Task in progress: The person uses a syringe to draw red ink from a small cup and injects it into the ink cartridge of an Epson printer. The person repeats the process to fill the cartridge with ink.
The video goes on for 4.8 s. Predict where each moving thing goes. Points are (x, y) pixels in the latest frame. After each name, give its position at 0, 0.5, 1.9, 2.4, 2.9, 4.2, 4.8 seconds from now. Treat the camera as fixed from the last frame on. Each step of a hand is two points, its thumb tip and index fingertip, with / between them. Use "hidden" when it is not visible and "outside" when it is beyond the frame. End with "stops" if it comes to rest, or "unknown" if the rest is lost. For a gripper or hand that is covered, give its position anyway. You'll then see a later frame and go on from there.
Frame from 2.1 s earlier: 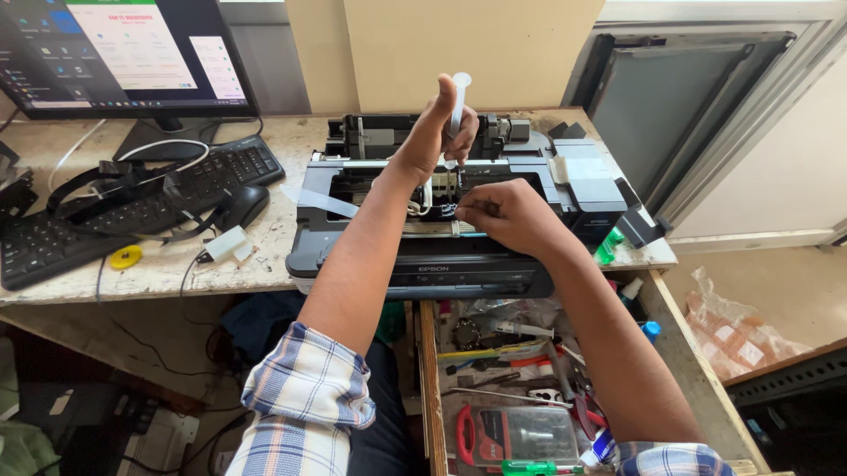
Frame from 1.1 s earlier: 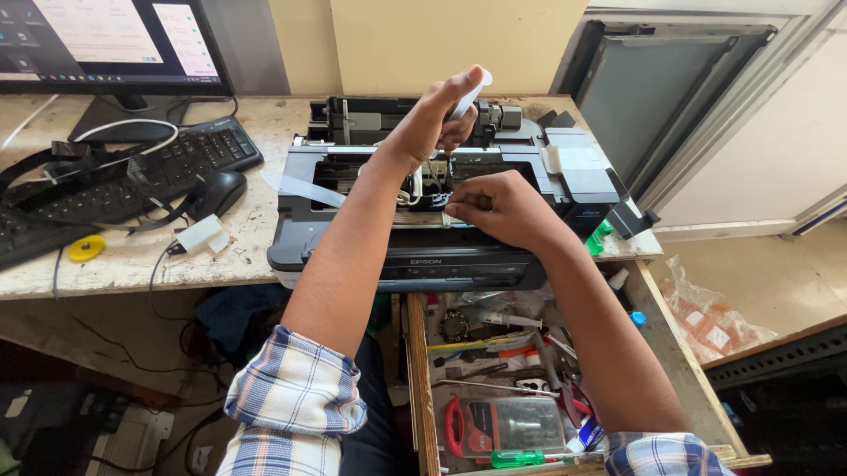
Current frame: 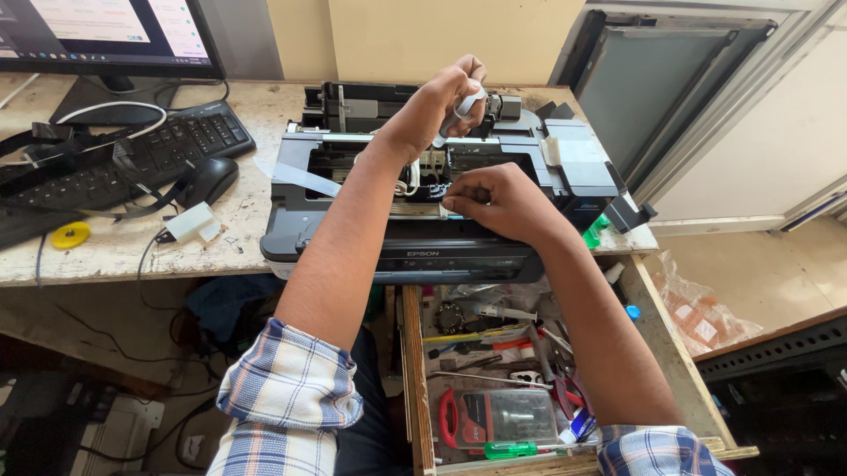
clear plastic syringe: (454, 116) (452, 121) (493, 135) (486, 148) (484, 151) (485, 152) (493, 146)
left hand: (468, 84)/(472, 88) (466, 98)/(466, 84) (513, 147)/(505, 115) (426, 161)/(434, 153) (432, 173)/(438, 150) (436, 183)/(434, 167) (430, 173)/(435, 165)
right hand: (445, 205)/(449, 199) (444, 206)/(449, 198) (476, 154)/(487, 131) (476, 152)/(480, 140) (469, 155)/(478, 144) (475, 155)/(480, 147) (497, 135)/(506, 123)

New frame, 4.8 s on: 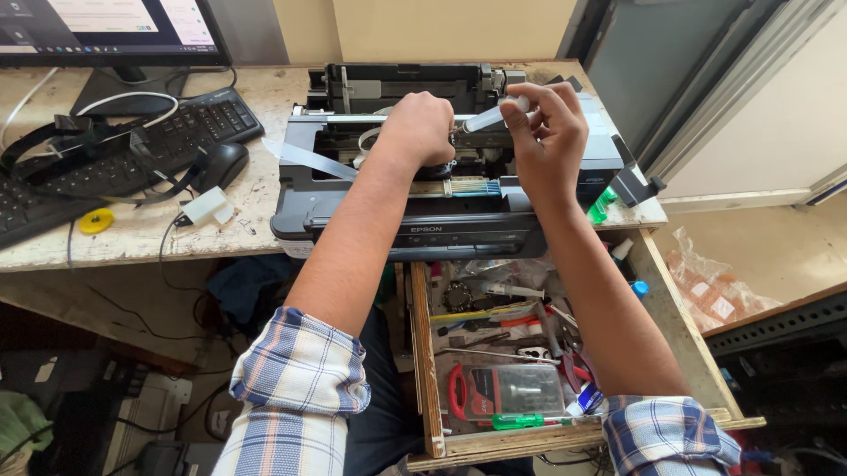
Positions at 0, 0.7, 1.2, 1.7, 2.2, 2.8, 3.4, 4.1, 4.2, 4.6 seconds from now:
clear plastic syringe: (495, 115) (501, 119) (518, 115) (518, 105) (521, 115) (522, 121) (524, 121) (520, 119) (521, 117) (518, 110)
right hand: (499, 103)/(509, 91) (506, 122)/(539, 113) (503, 113)/(573, 95) (503, 108)/(511, 90) (506, 118)/(516, 102) (507, 126)/(519, 109) (510, 125)/(525, 110) (505, 124)/(519, 109) (504, 121)/(518, 108) (500, 115)/(513, 102)

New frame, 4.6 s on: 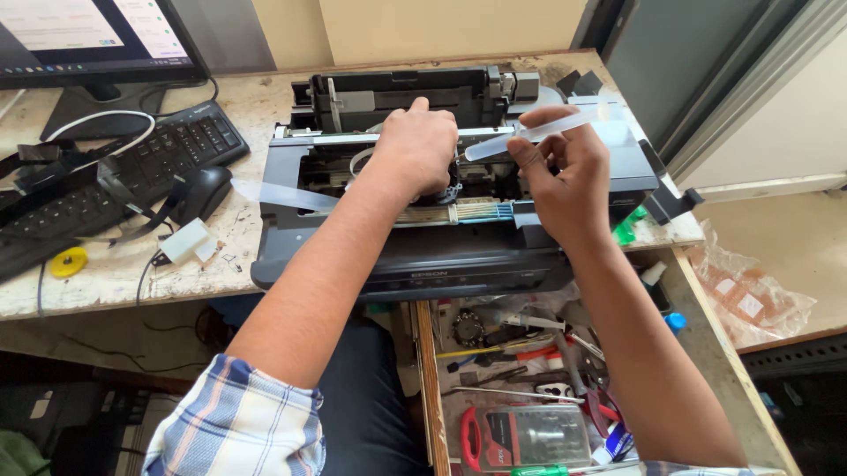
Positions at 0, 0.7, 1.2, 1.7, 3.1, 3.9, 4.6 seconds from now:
clear plastic syringe: (532, 135) (525, 132) (529, 128) (521, 133) (522, 134) (513, 139) (509, 141)
right hand: (511, 141)/(526, 124) (506, 142)/(542, 104) (517, 134)/(620, 63) (508, 138)/(613, 64) (515, 136)/(598, 72) (516, 140)/(552, 88) (517, 142)/(531, 98)

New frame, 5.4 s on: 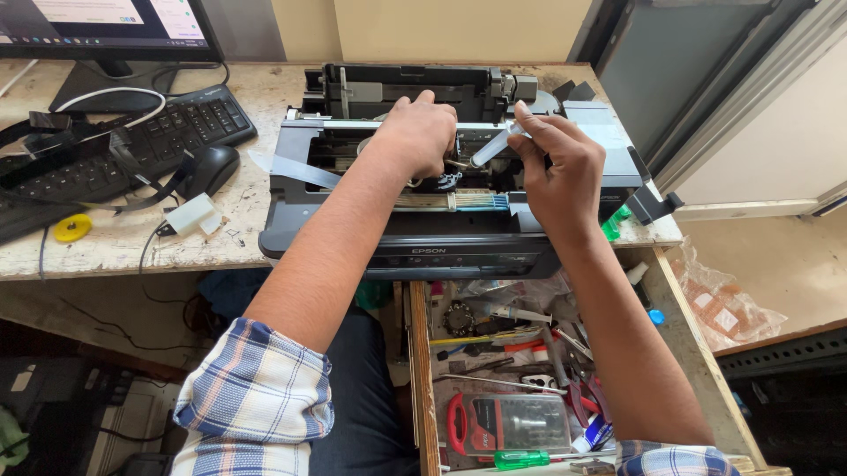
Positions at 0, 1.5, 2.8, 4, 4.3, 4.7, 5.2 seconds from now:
clear plastic syringe: (499, 143) (502, 137) (507, 131) (511, 138) (523, 144) (530, 123) (533, 130)
right hand: (515, 134)/(516, 103) (509, 133)/(519, 106) (518, 127)/(526, 99) (497, 142)/(568, 146) (494, 150)/(579, 140) (540, 114)/(568, 95) (545, 126)/(569, 116)

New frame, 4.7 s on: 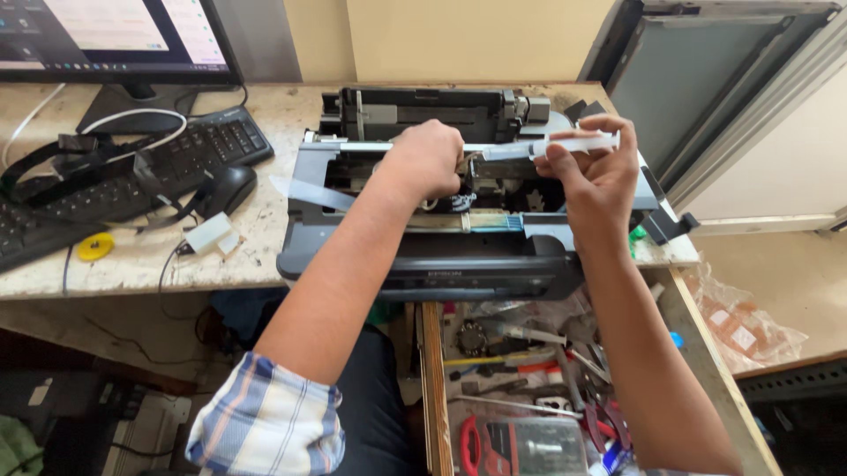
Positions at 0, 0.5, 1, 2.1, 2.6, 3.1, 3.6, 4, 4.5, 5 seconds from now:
left hand: (445, 177)/(451, 172) (446, 182)/(453, 172) (450, 189)/(454, 170) (445, 182)/(454, 172) (448, 176)/(455, 163) (441, 175)/(457, 157) (443, 178)/(464, 152) (445, 181)/(459, 165) (440, 187)/(455, 178) (441, 183)/(457, 168)
right hand: (555, 140)/(583, 121) (560, 152)/(584, 142) (552, 152)/(578, 144) (551, 155)/(577, 147) (554, 151)/(578, 143) (550, 152)/(606, 118) (555, 147)/(607, 127) (535, 159)/(610, 103) (528, 162)/(604, 118) (525, 163)/(600, 127)

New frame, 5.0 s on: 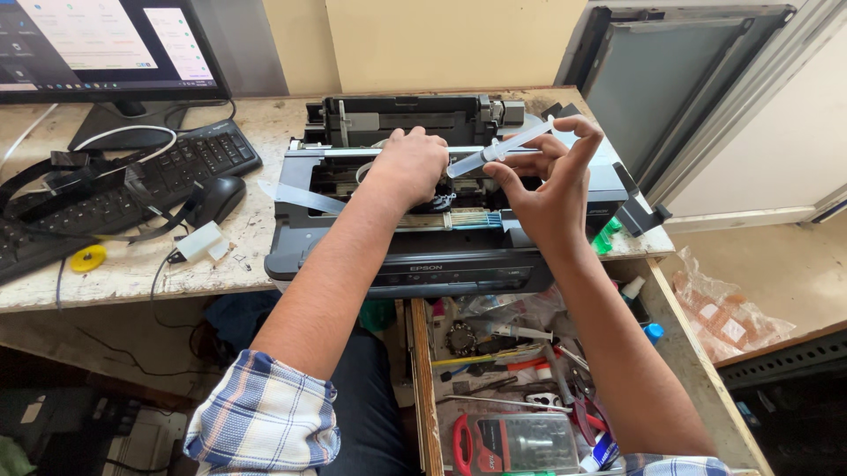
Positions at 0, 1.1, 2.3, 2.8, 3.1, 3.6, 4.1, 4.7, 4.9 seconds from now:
right hand: (491, 161)/(553, 126) (499, 160)/(540, 129) (504, 156)/(526, 165) (507, 155)/(507, 155) (506, 154)/(510, 161) (488, 165)/(515, 146) stops

